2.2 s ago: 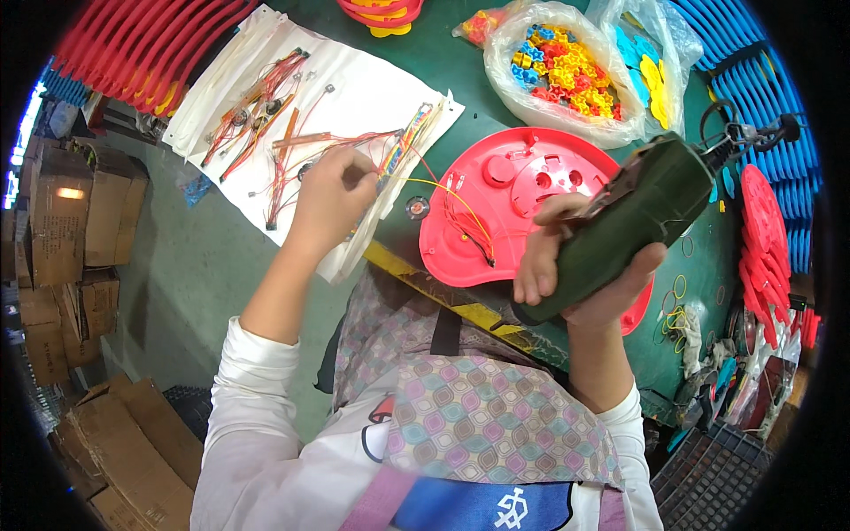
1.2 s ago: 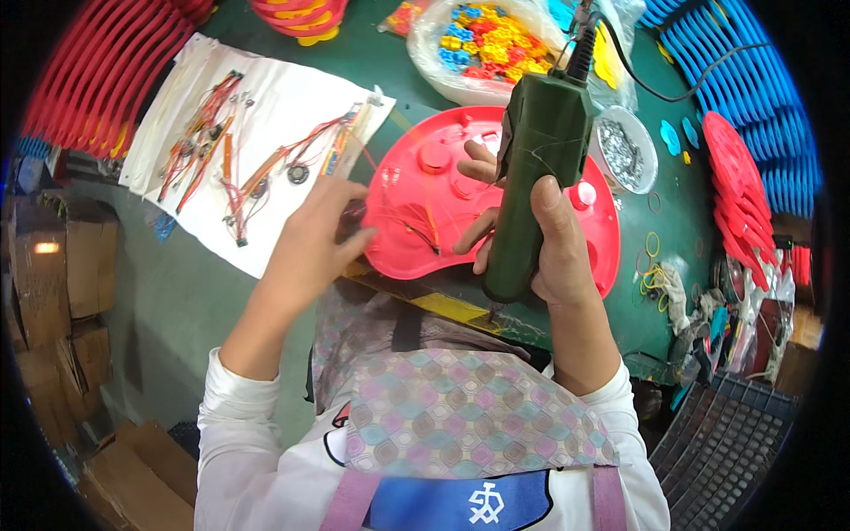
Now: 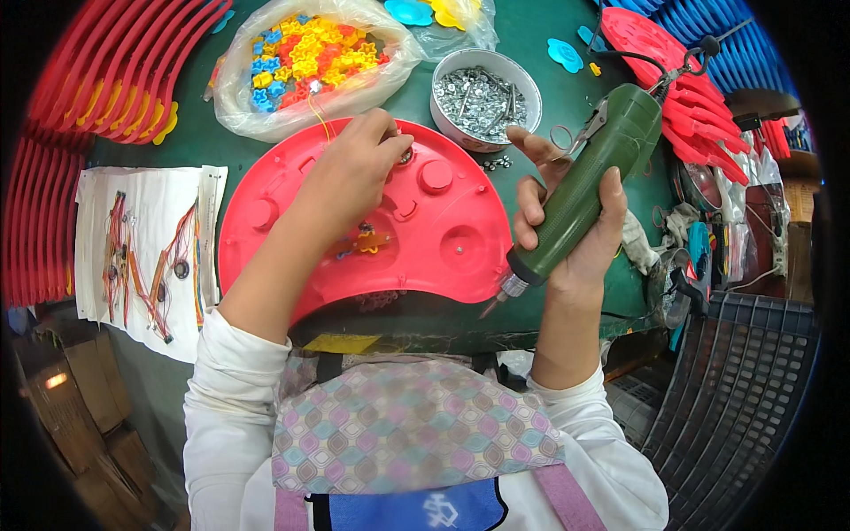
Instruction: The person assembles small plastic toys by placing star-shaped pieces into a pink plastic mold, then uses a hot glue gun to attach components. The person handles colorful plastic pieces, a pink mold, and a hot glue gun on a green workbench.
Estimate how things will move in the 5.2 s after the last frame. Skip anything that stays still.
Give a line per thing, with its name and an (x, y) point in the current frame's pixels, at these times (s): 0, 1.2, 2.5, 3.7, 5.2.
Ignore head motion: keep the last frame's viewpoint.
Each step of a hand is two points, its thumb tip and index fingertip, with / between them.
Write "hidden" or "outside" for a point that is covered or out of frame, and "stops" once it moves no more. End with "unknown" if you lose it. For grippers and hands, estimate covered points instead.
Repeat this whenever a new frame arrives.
green electric screwdriver: (587, 183) (661, 201) (339, 274) (280, 287) (267, 230)
left hand: (386, 161)/(406, 141) (428, 190)/(430, 171) (287, 285)/(280, 263) (259, 298)/(249, 289) (280, 306)/(269, 298)
right hand: (628, 165)/(529, 139) (712, 243)/(653, 121) (455, 341)/(269, 174) (279, 341)/(239, 202) (257, 270)/(236, 207)

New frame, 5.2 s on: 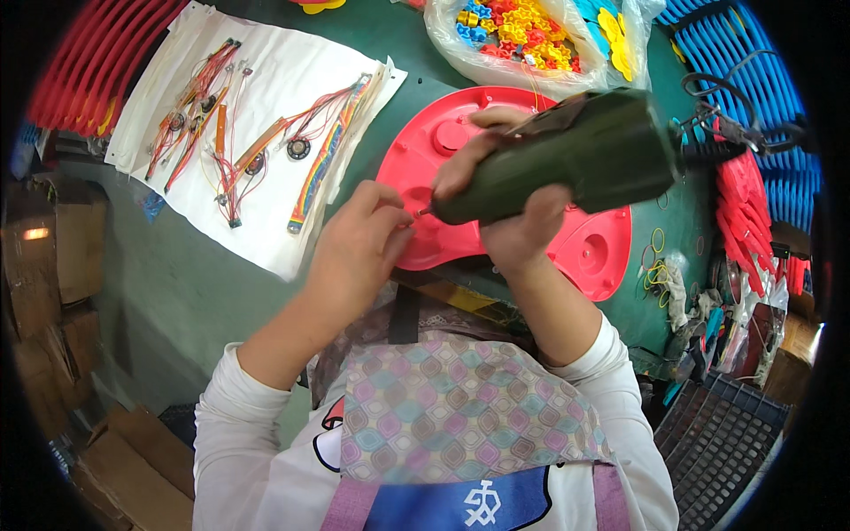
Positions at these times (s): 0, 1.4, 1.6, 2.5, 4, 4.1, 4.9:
green electric screwdriver: (558, 162) (741, 200) (742, 202) (759, 203) (741, 148) (747, 136) (751, 151)
left hand: (405, 236)/(400, 223) (608, 157)/(605, 148) (616, 164)/(621, 153) (609, 156)/(619, 151) (557, 158)/(565, 149) stops
right hand: (579, 194)/(473, 116) (697, 165)/(705, 165) (710, 175)/(708, 171) (748, 208)/(732, 172) (686, 149)/(673, 124) (678, 148)/(660, 107) (727, 181)/(699, 121)

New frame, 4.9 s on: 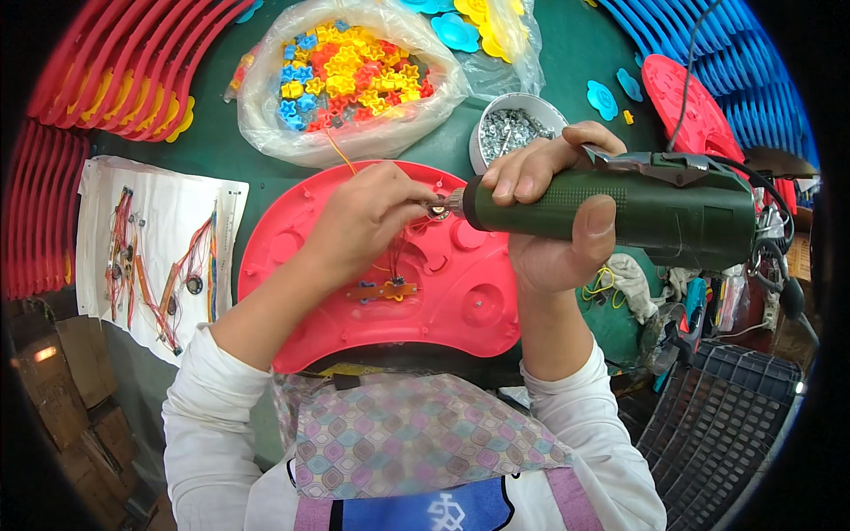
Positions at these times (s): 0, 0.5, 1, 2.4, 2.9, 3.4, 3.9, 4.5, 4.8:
green electric screwdriver: (611, 210) (580, 204) (572, 193) (653, 207) (630, 209) stops
yellow ribbon wire with connector: (340, 151) (340, 151) (340, 151) (362, 243) (360, 240) (365, 261) (352, 269) (359, 273) (363, 275)
left hand: (418, 211)/(428, 195) (413, 213)/(409, 200) (420, 215)/(416, 204) (378, 155)/(404, 145) (328, 202)/(340, 187) (360, 247)/(348, 233) (335, 233)/(321, 231) (378, 228)/(373, 226) (389, 219)/(399, 218)
right hand: (617, 213)/(568, 113) (552, 197)/(539, 123) (537, 191)/(528, 126) (633, 187)/(639, 179) (414, 233)/(434, 210) (391, 237)/(412, 235) (388, 254)/(394, 244) (385, 250)/(391, 239) (407, 222)/(396, 198)

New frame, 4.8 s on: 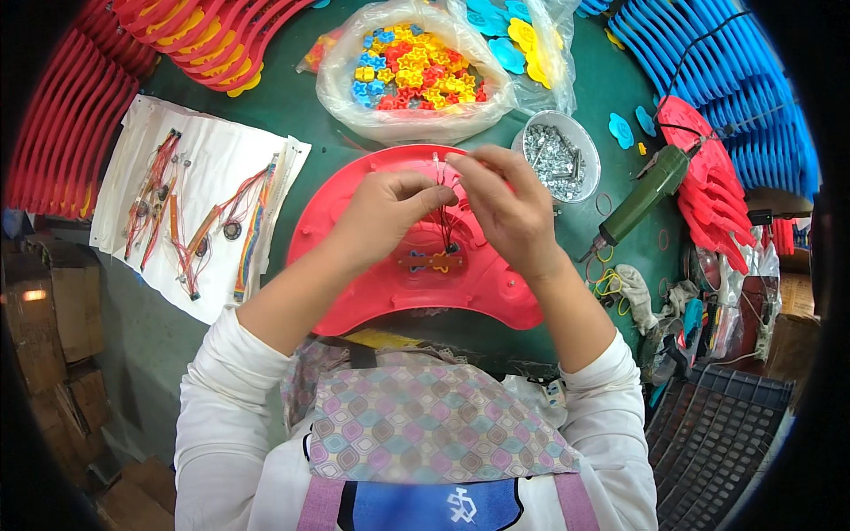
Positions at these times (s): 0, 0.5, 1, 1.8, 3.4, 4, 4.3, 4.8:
pink kidney-shaped toy tray: (425, 236) (425, 236) (425, 236) (425, 236) (421, 211) hidden hidden hidden
yellow ribbon wire with connector: (409, 244) (417, 246) (417, 246) (417, 246) (343, 223) hidden hidden hidden
left hand: (446, 192)/(450, 196) (410, 203)/(406, 191) (394, 228)/(380, 200) (400, 223)/(396, 202) (245, 226)/(252, 199) unknown
right hand: (461, 197)/(457, 173) (434, 202)/(431, 183) (415, 201)/(410, 194) (447, 186)/(443, 183) (595, 96)/(608, 94) (596, 132)/(614, 128) (599, 134)/(614, 127) (654, 226)/(682, 216)

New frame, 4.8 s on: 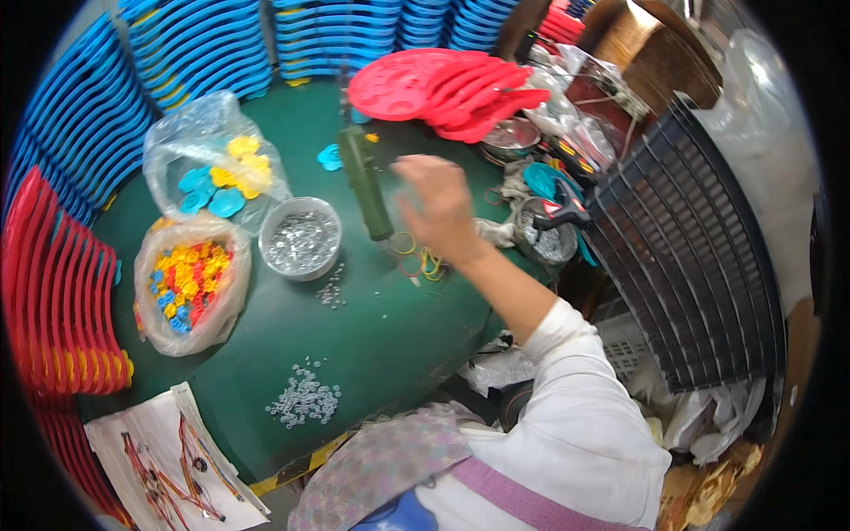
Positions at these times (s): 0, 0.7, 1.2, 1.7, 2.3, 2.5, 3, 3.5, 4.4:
pink kidney-shaped toy tray: hidden (19, 257) (20, 264) (80, 211) (37, 216) (37, 216) (36, 211) (26, 239) (28, 280)
stack of pink toy trays: (64, 292) (64, 310) (61, 315) (102, 285) hidden hidden hidden (36, 218) (36, 218)
black hot glue gun: (564, 212) (554, 211) (612, 118) hidden hidden hidden hidden hidden hidden
small round wired speaker: hidden hidden hidden (109, 125) hidden hidden hidden hidden (22, 264)
yellow ribbon wire with connector: hidden hidden hidden (55, 242) (21, 242) (21, 242) (21, 242) hidden hidden
right hand: (407, 192)/(412, 161) (571, 193)/(570, 207) (603, 134)/(596, 143) (155, 58)/(200, 35) (63, 85)/(82, 105) (58, 130)/(75, 133) (74, 108)/(89, 106) unknown

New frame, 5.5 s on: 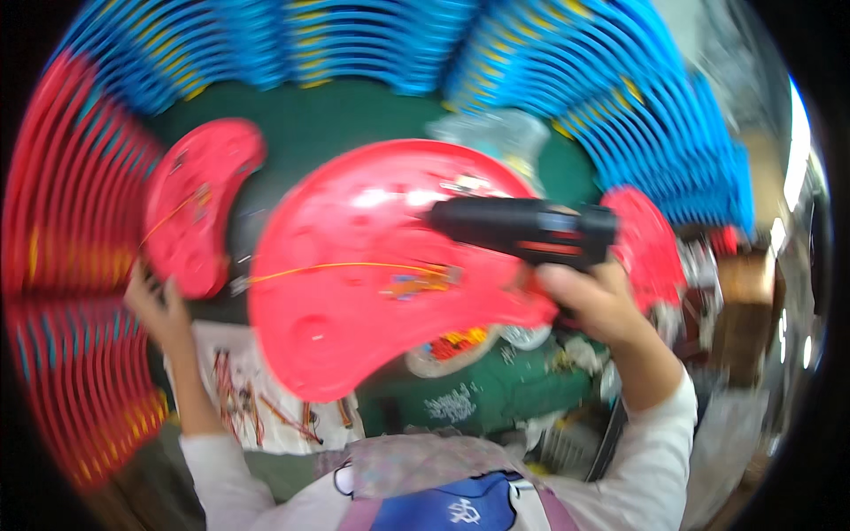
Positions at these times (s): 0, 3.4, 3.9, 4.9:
black hot glue gun: (531, 235) hidden (447, 443) (489, 209)
long translucent glue stick: hidden (690, 404) (666, 464) (681, 154)
right hand: (537, 277)/(516, 239) (674, 410)/(679, 379) (557, 463)/(579, 449) (501, 251)/(478, 213)

